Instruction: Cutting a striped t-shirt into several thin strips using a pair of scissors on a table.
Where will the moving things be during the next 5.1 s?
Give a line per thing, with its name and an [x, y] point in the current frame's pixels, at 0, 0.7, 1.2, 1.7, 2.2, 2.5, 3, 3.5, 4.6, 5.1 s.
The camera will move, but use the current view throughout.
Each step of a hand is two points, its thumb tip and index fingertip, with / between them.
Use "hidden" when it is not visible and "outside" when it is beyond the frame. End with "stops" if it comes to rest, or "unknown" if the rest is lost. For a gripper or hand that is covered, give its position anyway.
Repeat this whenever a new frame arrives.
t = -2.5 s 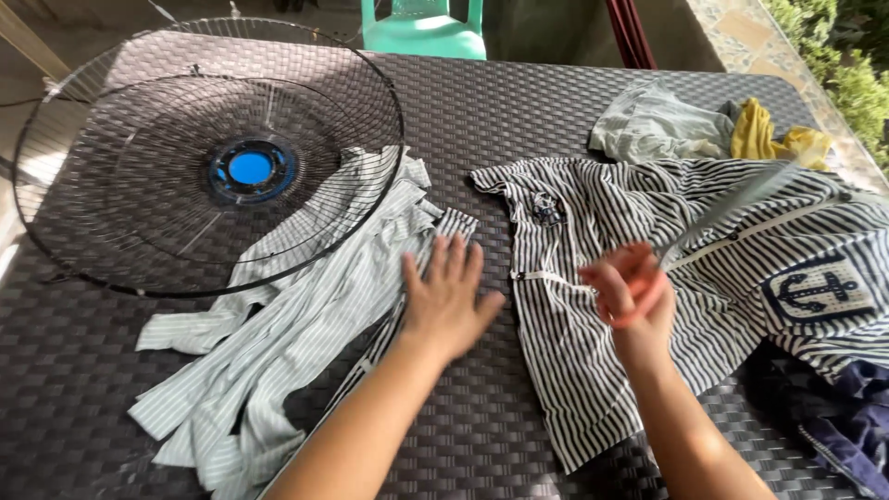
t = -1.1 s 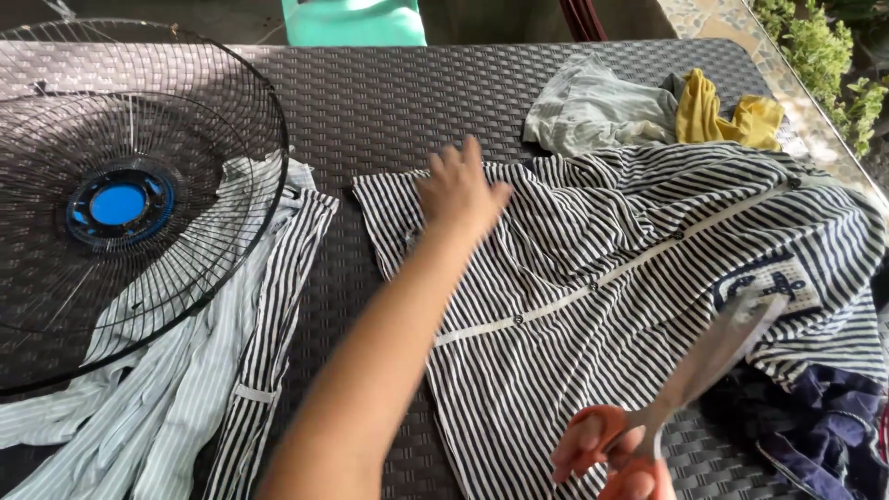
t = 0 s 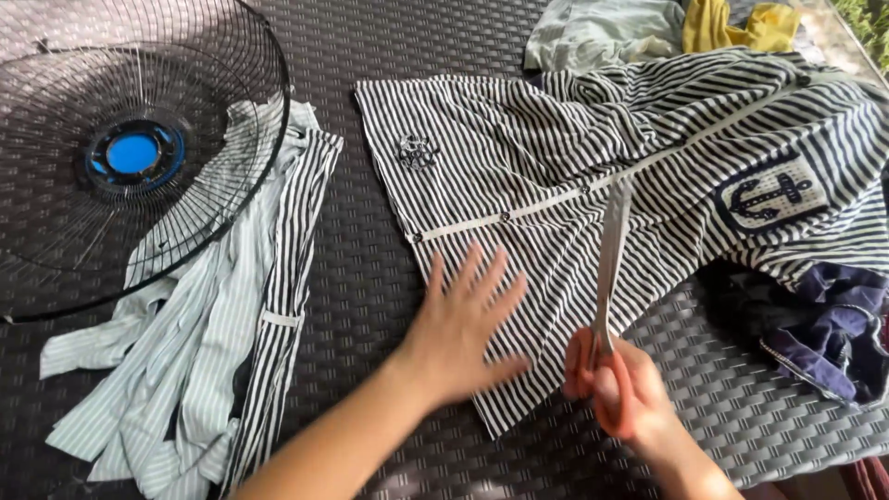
orange-handled scissors: [603, 328] [590, 489] [575, 474] [565, 463] [556, 442] [538, 409] [523, 370] [505, 334] [483, 293] [475, 279]
left hand: [539, 363]/[528, 272] [491, 428]/[495, 420] [494, 430]/[498, 418] [496, 434]/[496, 424] [496, 444]/[496, 429] [501, 447]/[489, 445] [504, 454]/[489, 457] [502, 465]/[490, 462] [505, 465]/[499, 454] [504, 415]/[511, 402]
right hand: [608, 372]/[597, 373] outside [566, 498]/outside [560, 489]/outside [552, 459]/[582, 495] [529, 423]/[555, 468] [514, 377]/[540, 426] [495, 337]/[524, 390] [473, 296]/[505, 343] [467, 281]/[500, 331]

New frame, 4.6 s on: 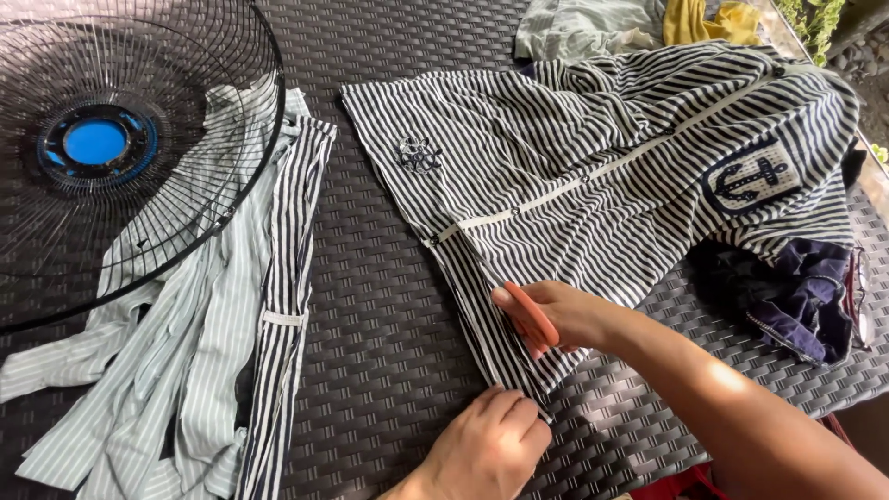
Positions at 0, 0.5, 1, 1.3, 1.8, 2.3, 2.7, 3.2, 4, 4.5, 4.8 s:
orange-handled scissors: [501, 285] [490, 271] [476, 248] [483, 257] [474, 251] [456, 240] [447, 233] [440, 230] [424, 196] [409, 164] [411, 150]
navy and white striped t-shirt with anchor patch: [600, 190] [602, 191] [601, 188] [597, 187] [598, 199] [598, 201] [598, 202] [599, 205] [608, 208] [609, 209] [620, 210]
left hand: [533, 451]/[525, 442] [524, 404]/[531, 390] [528, 408]/[531, 391] [525, 378]/[528, 345] [535, 419]/[539, 406] [538, 424]/[541, 410] [545, 429]/[544, 416] [552, 429]/[550, 418] [568, 451]/[557, 434] [570, 458]/[565, 439] [579, 451]/[568, 433]
right hand: [493, 288]/[524, 333] [483, 274]/[516, 322] [470, 249]/[510, 309] [479, 258]/[512, 307] [473, 258]/[508, 301] [446, 244]/[464, 290] [440, 233]/[463, 280] [429, 231]/[466, 281] [411, 195]/[452, 248] [398, 160]/[439, 221] [401, 138]/[441, 211]

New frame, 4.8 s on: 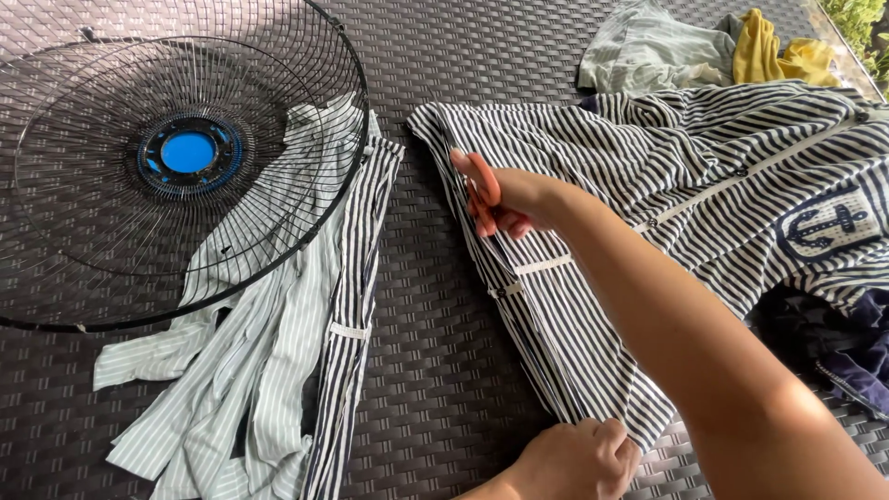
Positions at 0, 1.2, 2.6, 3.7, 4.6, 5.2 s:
orange-handled scissors: [467, 161] [462, 157] [448, 78] [722, 392] [654, 450] [644, 460]
navy and white striped t-shirt with anchor patch: [676, 229] [673, 226] [671, 210] [671, 210] [663, 201] [649, 207]
navy striped fabric strip with button: hidden [510, 303] [350, 332] [334, 313] stops
right hand: [458, 149]/[492, 222] [458, 145]/[491, 201] [449, 80]/[429, 127] [765, 423]/[714, 425] [657, 467]/outside [641, 482]/outside

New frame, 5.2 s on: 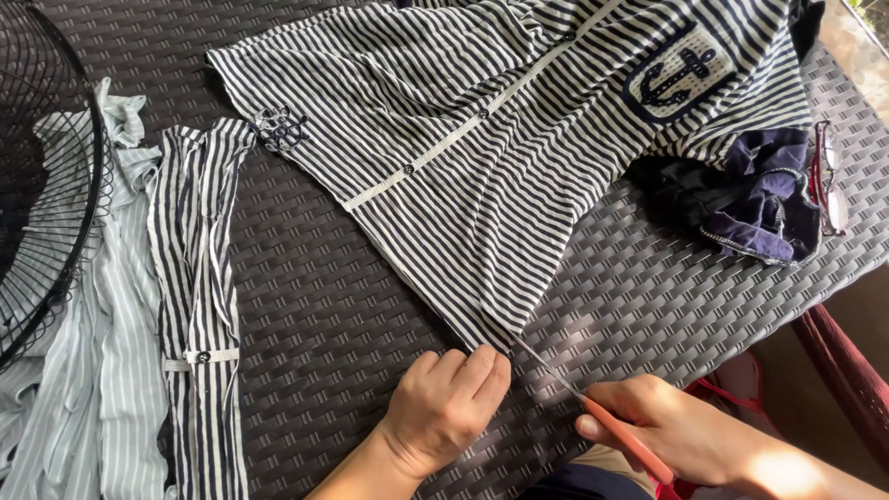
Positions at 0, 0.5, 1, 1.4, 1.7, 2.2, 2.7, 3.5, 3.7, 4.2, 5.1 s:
orange-handled scissors: [578, 396] [560, 373] [572, 383] [548, 359] [539, 350] [520, 327] [504, 298] [448, 240] [453, 244] [443, 242] [407, 205]
left hand: [489, 371]/[494, 359] [495, 378]/[500, 365] [492, 374]/[499, 361] [499, 378]/[503, 366] [504, 385]/[508, 371] [509, 390]/[507, 378] [511, 389]/[511, 380] [520, 399]/[513, 398] [516, 398]/[509, 395] [520, 391]/[514, 375] [520, 388]/[507, 370]
right hand: [576, 421]/[608, 436] [557, 402]/[587, 410] [568, 409]/[604, 426] [545, 382]/[582, 403] [537, 369]/[570, 396] [513, 341]/[548, 372] [495, 306]/[533, 339] [438, 248]/[485, 296] [444, 252]/[487, 290] [436, 244]/[488, 298] [396, 209]/[453, 264]

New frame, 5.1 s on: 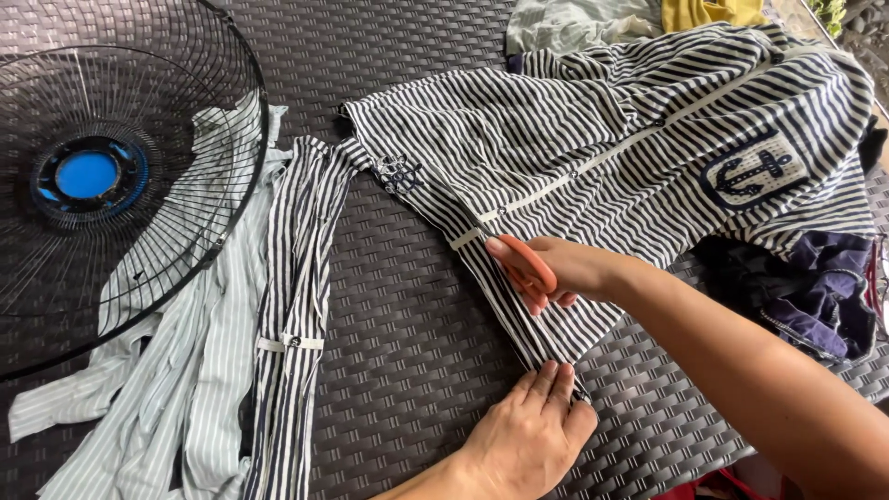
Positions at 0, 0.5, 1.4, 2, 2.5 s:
orange-handled scissors: [500, 240] [474, 214] [476, 202] [457, 186] [435, 162]
left hand: [578, 425]/[565, 406] [582, 428]/[570, 405] [583, 423]/[566, 413] [597, 433]/[575, 419] [601, 443]/[597, 412]
right hand: [492, 241]/[530, 298] [468, 213]/[515, 272] [470, 201]/[504, 250] [451, 180]/[492, 231] [425, 157]/[468, 211]

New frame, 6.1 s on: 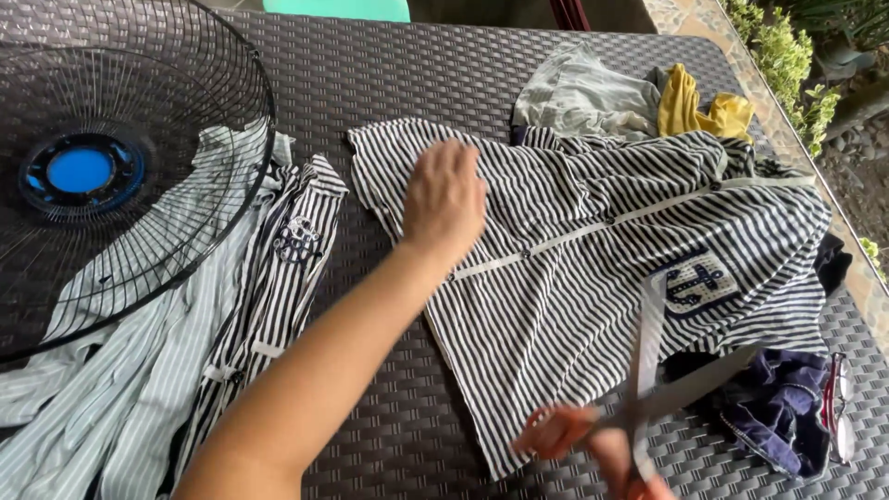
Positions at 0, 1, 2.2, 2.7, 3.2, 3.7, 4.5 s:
orange-handled scissors: [633, 414] [617, 475] outside [580, 491] [577, 486] [565, 453] [543, 406]
navy and white striped t-shirt with anchor patch: [597, 257] [593, 268] [582, 262] stops
left hand: [476, 180]/[461, 147] outside/[486, 489] [506, 469]/[503, 469] [514, 480]/[509, 476] [512, 484]/[506, 479] [516, 490]/[509, 489] outside
right hand: outside/[559, 462] outside/[623, 493] outside outside [577, 499]/outside [565, 465]/outside [540, 408]/[557, 455]

